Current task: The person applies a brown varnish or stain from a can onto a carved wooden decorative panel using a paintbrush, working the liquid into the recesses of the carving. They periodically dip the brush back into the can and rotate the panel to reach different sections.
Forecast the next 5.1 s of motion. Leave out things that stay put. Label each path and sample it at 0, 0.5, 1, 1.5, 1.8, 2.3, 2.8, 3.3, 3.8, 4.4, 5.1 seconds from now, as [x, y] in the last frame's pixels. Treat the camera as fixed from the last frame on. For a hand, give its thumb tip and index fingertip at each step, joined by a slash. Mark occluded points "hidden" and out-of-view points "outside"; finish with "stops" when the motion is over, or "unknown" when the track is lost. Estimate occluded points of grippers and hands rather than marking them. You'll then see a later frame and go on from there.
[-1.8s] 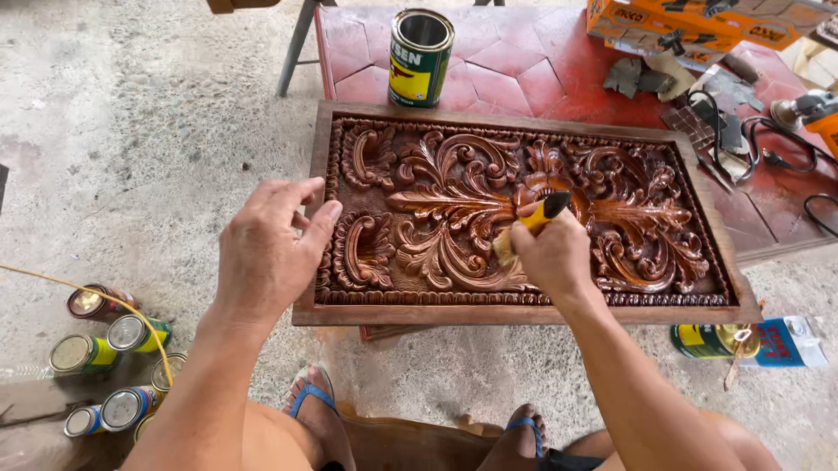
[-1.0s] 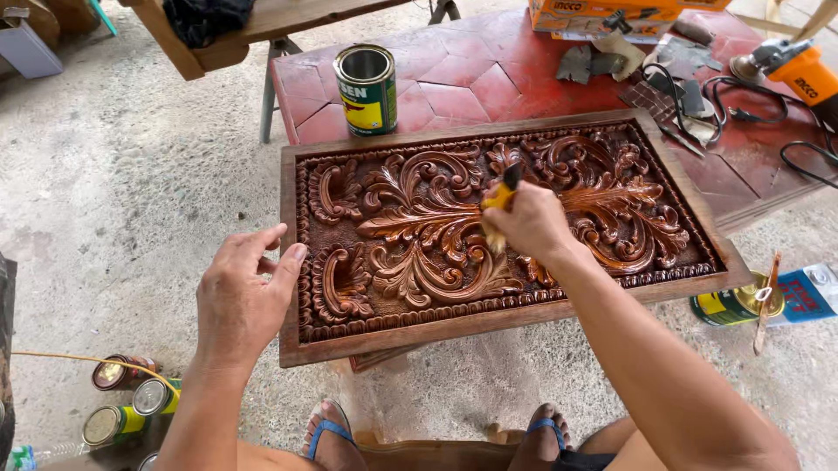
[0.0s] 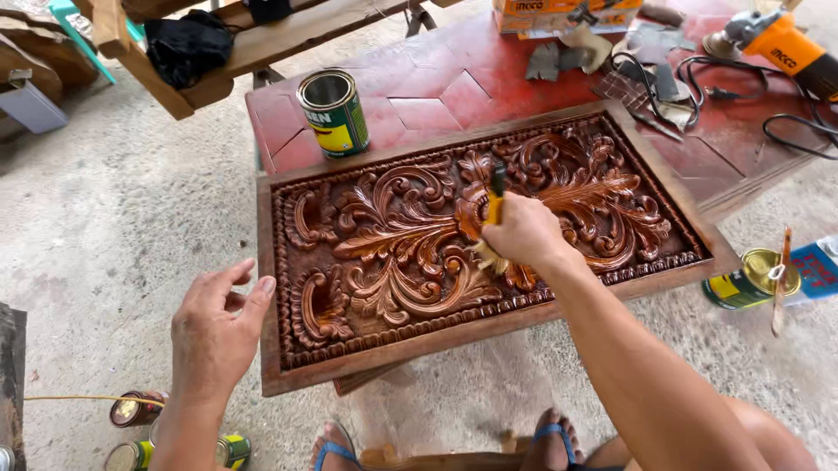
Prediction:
yellow and black paintbrush: [494, 216] [426, 238] [409, 247] [343, 236] [346, 210] [415, 220] [354, 220] [487, 203] [441, 229] [390, 241] [547, 429]
open green and yellow varnish can: [333, 113] [333, 113] [333, 113] [333, 113] [333, 113] [333, 113] [333, 113] [333, 113] [337, 113] [300, 85] [391, 451]
left hand: [271, 281]/[252, 261] [283, 278]/[264, 255] [287, 276]/[265, 254] [290, 272]/[270, 251] [284, 268]/[264, 247] [294, 266]/[276, 244] [301, 233]/[291, 216] [361, 144]/[273, 72] [369, 120]/[289, 52] [331, 74]/[250, 16] outside/[323, 407]
right hand: [484, 233]/[495, 230] [444, 250]/[454, 255] [405, 258]/[399, 250] [344, 247]/[349, 241] [345, 216]/[355, 216] [418, 228]/[431, 232] [352, 238]/[360, 227] [474, 217]/[486, 227] [439, 233]/[436, 228] [399, 241]/[392, 231] [561, 448]/[557, 406]

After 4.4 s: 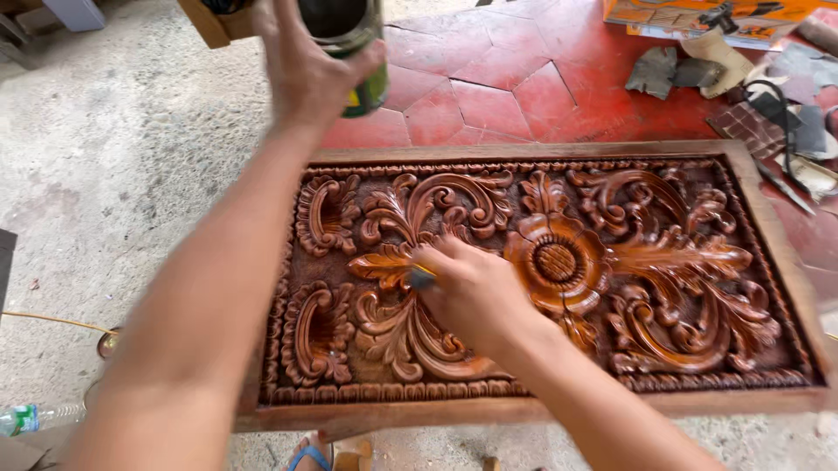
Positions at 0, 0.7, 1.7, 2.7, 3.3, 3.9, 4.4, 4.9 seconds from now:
yellow and black paintbrush: [419, 277] outside outside [510, 343] [378, 382] [455, 380] [337, 358] [385, 324]
open green and yellow varnish can: [346, 50] outside outside [79, 325] [47, 358] [56, 369] [93, 352] [114, 341]
left hand: [389, 44]/outside outside outside [158, 338]/outside [109, 362]/outside [113, 376]/outside [139, 355]/outside [157, 352]/outside
right hand: [430, 280]/[423, 265] outside outside [494, 372]/[491, 344] [363, 405]/[329, 378] [454, 411]/[446, 376] [331, 392]/[340, 374] [367, 361]/[376, 332]

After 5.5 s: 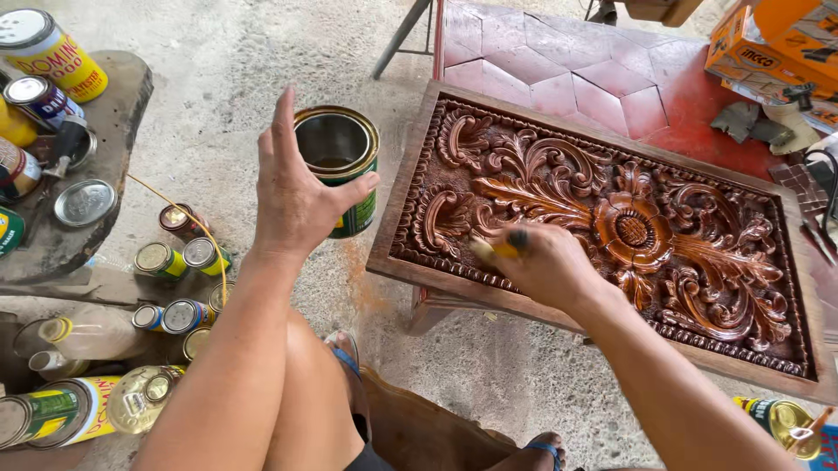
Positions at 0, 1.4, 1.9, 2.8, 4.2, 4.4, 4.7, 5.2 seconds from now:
yellow and black paintbrush: [501, 247] [413, 223] [484, 244] [510, 248] [664, 178] [610, 231] [668, 225] [482, 229]
open green and yellow varnish can: [335, 166] [333, 155] [325, 156] [382, 161] [527, 195] [510, 180] [425, 137] [376, 144]
left hand: [372, 180]/[283, 87] [370, 164]/[275, 76] [367, 166]/[269, 75] [419, 202]/[341, 85] [542, 250]/[502, 110] [533, 237]/[485, 100] [463, 171]/[379, 47] [411, 172]/[324, 56]
right hand: [493, 253]/[492, 249] [417, 249]/[427, 240] [467, 257]/[462, 245] [510, 270]/[525, 260] [648, 199]/[656, 161] [611, 267]/[600, 234] [659, 222]/[663, 202] [486, 240]/[488, 231]

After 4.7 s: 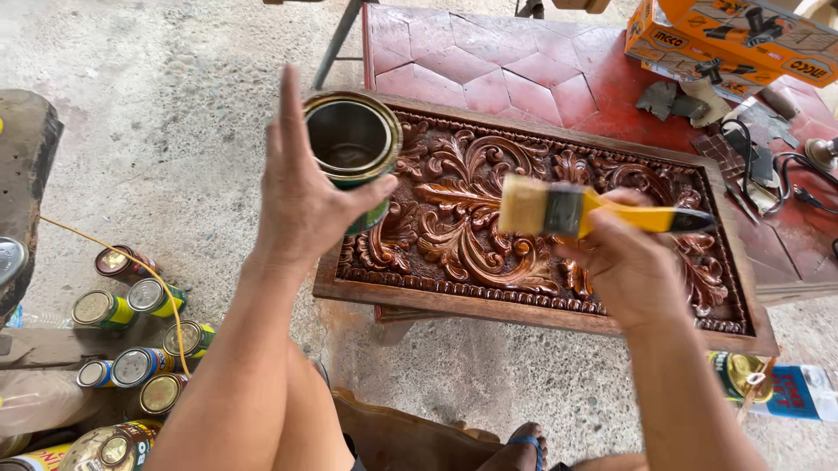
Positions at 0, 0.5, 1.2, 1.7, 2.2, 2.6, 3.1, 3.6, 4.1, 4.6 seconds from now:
yellow and black paintbrush: [596, 213] [428, 237] [463, 191] [430, 209] [407, 201] [421, 184] [436, 186] [466, 214] [474, 226] [455, 192]
open green and yellow varnish can: [351, 154] [300, 167] [278, 179] [293, 175] [314, 169] [307, 170] [295, 172] [294, 175] [305, 179] [313, 173]
left hand: [397, 183]/[284, 69] [344, 190]/[226, 84] [327, 198]/[194, 91] [341, 198]/[218, 90] [359, 193]/[236, 82] [357, 194]/[232, 87] [345, 197]/[219, 91] [342, 198]/[216, 91] [349, 203]/[227, 96] [360, 195]/[249, 95]
right hand: [587, 212]/[589, 191] [434, 247]/[435, 237] [455, 218]/[462, 214] [416, 222]/[423, 221] [406, 220]/[415, 226] [418, 189]/[425, 191] [441, 199]/[451, 205] [456, 230]/[467, 235] [464, 241]/[475, 246] [452, 205]/[462, 200]

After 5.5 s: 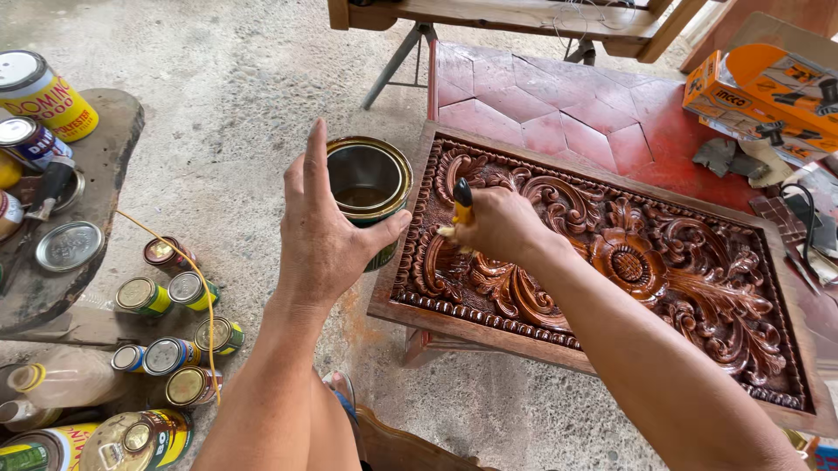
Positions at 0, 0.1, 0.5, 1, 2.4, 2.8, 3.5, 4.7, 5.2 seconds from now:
yellow and black paintbrush: [461, 213] [454, 213] [446, 250] [509, 257] [616, 273] [695, 270] [696, 298] [608, 280] [552, 283]
open green and yellow varnish can: [365, 195] [368, 193] [376, 195] [392, 202] [554, 293] [539, 277] [454, 211] [430, 210] [445, 206]
left hand: [404, 218]/[313, 120] [407, 217]/[317, 119] [415, 220]/[330, 120] [424, 224]/[349, 122] [552, 334]/[548, 216] [552, 322]/[526, 191] [482, 246]/[414, 136] [456, 238]/[384, 139] [475, 241]/[408, 136]
right hand: [457, 226]/[461, 220] [462, 229]/[470, 229] [436, 250]/[441, 266] [508, 268]/[511, 262] [601, 297]/[610, 288] [688, 273]/[687, 260] [693, 295]/[695, 280] [598, 299]/[597, 286] [544, 303]/[556, 302]

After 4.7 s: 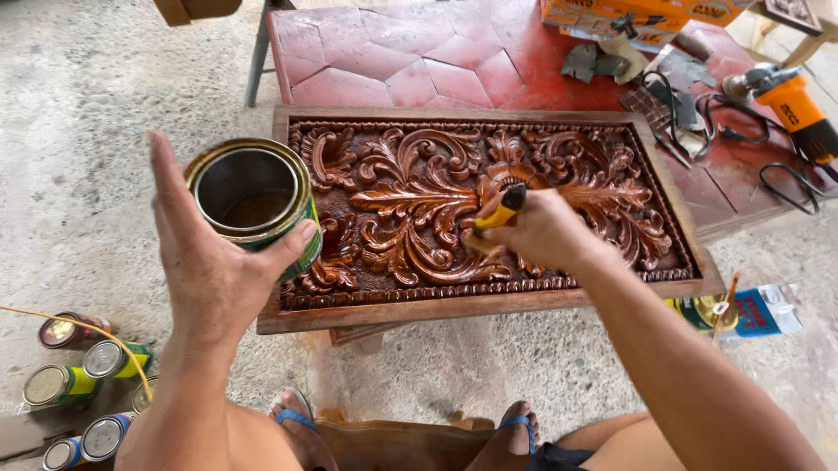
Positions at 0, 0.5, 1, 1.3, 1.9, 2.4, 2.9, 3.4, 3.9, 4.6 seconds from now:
yellow and black paintbrush: [495, 216] [442, 237] [436, 189] [426, 213] [520, 242] [477, 272] [538, 245] [528, 236] [486, 225] [464, 211]
open green and yellow varnish can: [255, 207] [270, 198] [264, 190] [253, 199] [232, 219] [264, 229] [250, 241] [240, 241] [272, 222] [287, 219]
left hand: [306, 226]/[149, 143] [328, 223]/[179, 131] [329, 214]/[170, 124] [318, 224]/[153, 130] [287, 239]/[112, 157] [307, 256]/[161, 161] [275, 267]/[133, 179] [273, 262]/[240, 208] [301, 255]/[163, 156] [340, 262]/[181, 149]
right hand: [490, 238]/[488, 225] [440, 259]/[452, 254] [423, 203]/[427, 194] [448, 223]/[449, 224] [507, 269]/[500, 259] [482, 295]/[466, 279] [525, 239]/[530, 232] [514, 240]/[517, 239] [495, 240]/[494, 236] [468, 226]/[465, 209]

